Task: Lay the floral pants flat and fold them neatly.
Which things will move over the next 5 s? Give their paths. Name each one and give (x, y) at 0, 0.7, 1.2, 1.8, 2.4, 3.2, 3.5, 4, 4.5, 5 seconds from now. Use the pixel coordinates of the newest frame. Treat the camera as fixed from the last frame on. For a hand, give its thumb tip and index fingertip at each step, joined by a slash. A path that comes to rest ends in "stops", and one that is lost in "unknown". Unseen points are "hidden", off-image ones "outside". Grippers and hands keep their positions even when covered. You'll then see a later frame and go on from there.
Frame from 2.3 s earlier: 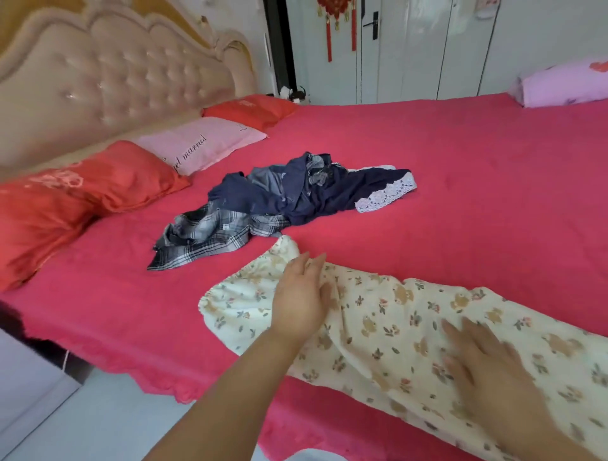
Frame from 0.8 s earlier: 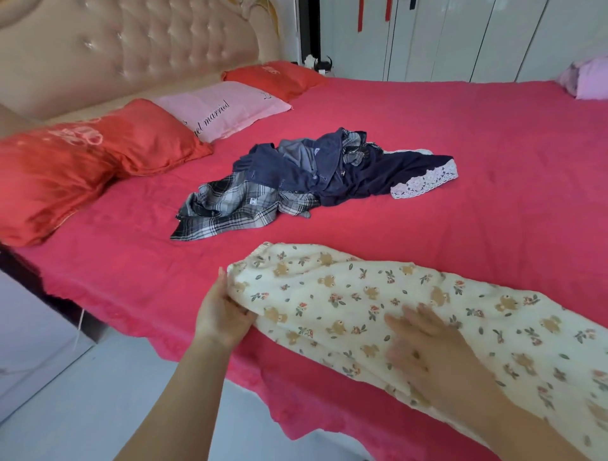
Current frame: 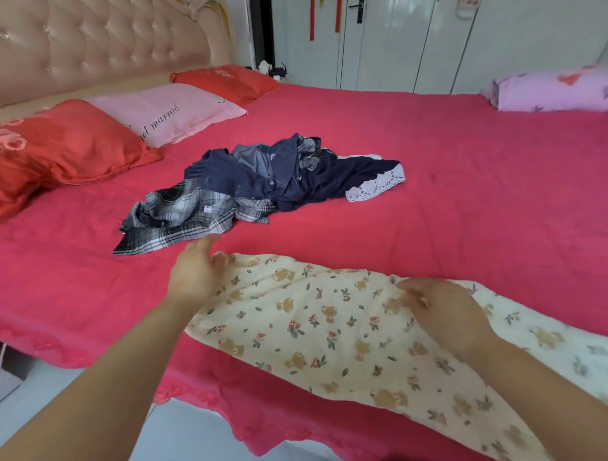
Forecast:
cream floral pants: (447, 366) (475, 365) (458, 362) (450, 355) (441, 367) (389, 318) (399, 336) (399, 336) (436, 337) (446, 344)
left hand: (220, 251)/(214, 233) (250, 262)/(240, 260) (226, 228)/(215, 246) (210, 234)/(213, 241) (208, 251)/(218, 240) (212, 241)/(216, 232) (261, 280)/(258, 253) (236, 292)/(228, 266) (203, 266)/(197, 276) (233, 272)/(230, 276)
right hand: (405, 289)/(394, 283) (428, 276)/(430, 275) (417, 277)/(429, 297) (401, 284)/(378, 268) (357, 303)/(350, 290) (358, 227)/(354, 220) (357, 281)/(352, 259) (381, 354)/(374, 314) (333, 332)/(336, 294) (342, 340)/(340, 312)

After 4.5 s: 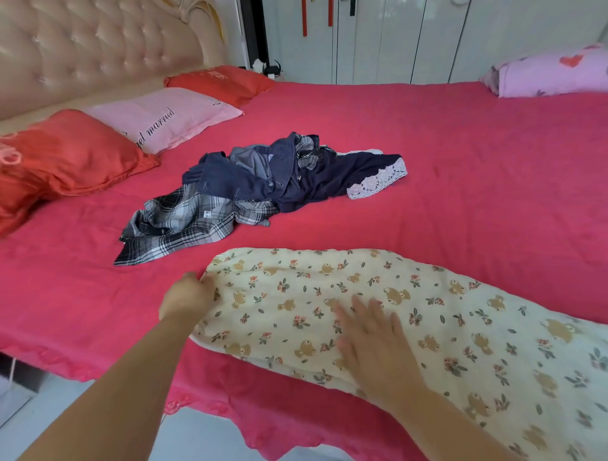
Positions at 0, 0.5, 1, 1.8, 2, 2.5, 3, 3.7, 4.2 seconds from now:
cream floral pants: (447, 337) (458, 345) outside outside outside outside outside outside (552, 389)
left hand: (203, 274)/(198, 283) (234, 279)/(232, 283) (473, 302)/(465, 263) (413, 368)/(393, 317) (410, 372)/(377, 314) (512, 387)/(496, 336) (586, 415)/(562, 358) outside/(586, 330) (397, 314)/(413, 320)
right hand: (340, 337)/(341, 297) (349, 344)/(346, 315) (526, 297)/(472, 300) (477, 344)/(472, 303) (497, 356)/(493, 322) outside outside outside (402, 349)/(397, 284)

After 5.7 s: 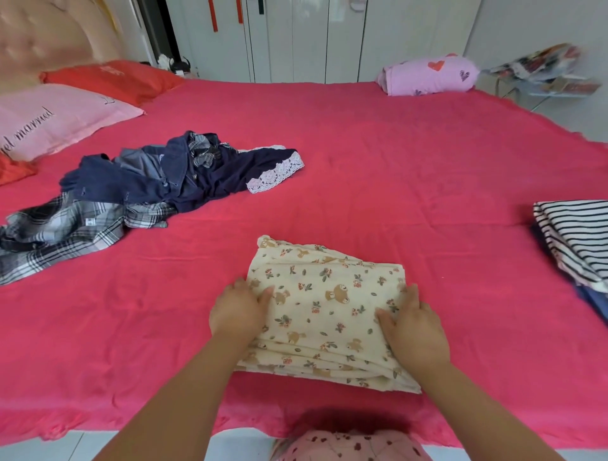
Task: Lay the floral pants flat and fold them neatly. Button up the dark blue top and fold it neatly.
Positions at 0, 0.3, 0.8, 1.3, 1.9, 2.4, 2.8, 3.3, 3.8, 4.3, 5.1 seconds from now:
cream floral pants: (328, 314) (324, 313) (438, 257) outside outside outside stops
left hand: (267, 285)/(240, 282) (262, 275)/(254, 290) (354, 196)/(352, 208) outside outside outside/(603, 229) outside/(602, 240) (443, 245)/(433, 217) (206, 265)/(194, 242) (162, 258)/(148, 241) (166, 263)/(164, 268)
right hand: (381, 308)/(413, 285) (378, 304)/(389, 309) (489, 266)/(488, 261) outside outside outside outside (488, 250)/(484, 230) (274, 261)/(270, 235) (220, 243)/(216, 231) (182, 194)/(182, 191)

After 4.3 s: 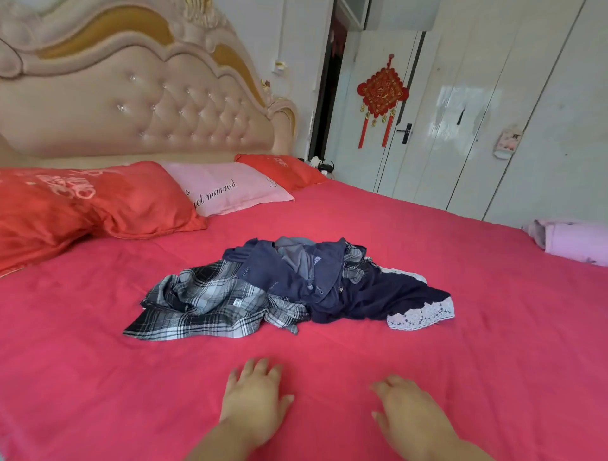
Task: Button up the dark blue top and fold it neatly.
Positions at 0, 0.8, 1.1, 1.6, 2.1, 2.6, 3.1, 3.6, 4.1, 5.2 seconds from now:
dark blue buttoned top: (290, 271) (289, 270) (297, 279) (454, 393) (459, 414) outside outside outside outside outside
left hand: (294, 387)/(283, 353) (292, 391)/(280, 386) (286, 377)/(277, 361) outside/(367, 387) outside/(417, 414) (447, 454)/outside outside unknown
right hand: (368, 405)/(362, 379) (322, 303)/(321, 298) (342, 322)/(335, 319) outside outside outside outside outside unknown

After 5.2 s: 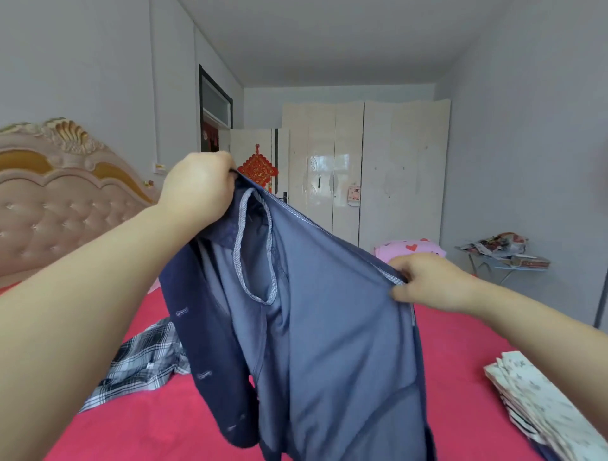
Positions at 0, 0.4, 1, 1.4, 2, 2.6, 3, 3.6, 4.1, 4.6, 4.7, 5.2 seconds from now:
dark blue buttoned top: (309, 333) (312, 343) (364, 371) (371, 367) (387, 406) (354, 432) (349, 408) (354, 425) (354, 433) (352, 423) (350, 427) (346, 417)
left hand: (228, 163)/(228, 163) (216, 179)/(210, 181) (225, 231)/(237, 230) (245, 262)/(241, 260) (279, 261)/(256, 248) (307, 329)/(292, 317) (302, 325)/(289, 309) (343, 441)/(332, 414) (354, 416)/(347, 406) (368, 423)/(357, 411) (359, 419)/(344, 407) (319, 435)/(319, 420)
right hand: (394, 292)/(395, 293) (436, 274)/(425, 257) (468, 255)/(464, 261) (477, 272)/(461, 262) (465, 250)/(484, 273) (394, 339)/(399, 350) (367, 331)/(372, 321) (393, 431)/(384, 406) (353, 394)/(343, 379) (358, 347)/(359, 349) (355, 354)/(355, 349) (342, 444)/(342, 438)

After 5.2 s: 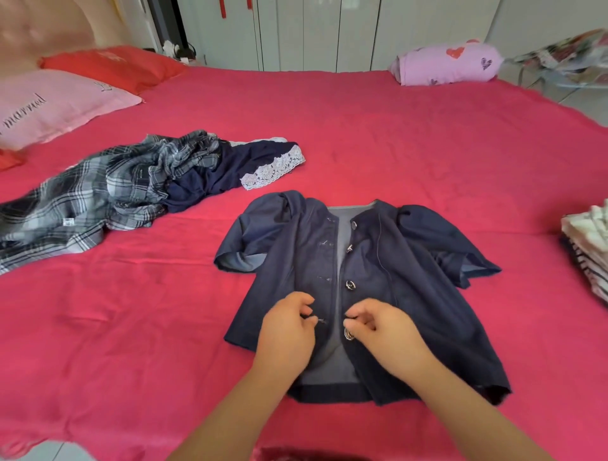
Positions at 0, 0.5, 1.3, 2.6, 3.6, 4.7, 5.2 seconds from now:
left hand: (311, 313)/(311, 293) (318, 313)/(318, 312) (342, 327)/(349, 327) (352, 280)/(341, 277) (336, 281)/(345, 275) (333, 268)/(330, 276) (334, 274)/(334, 273)
right hand: (343, 323)/(344, 315) (344, 336)/(347, 339) (350, 326)/(342, 322) (350, 289)/(346, 286) (345, 281)/(343, 280) (348, 284)/(337, 281) (399, 290)/(379, 268)

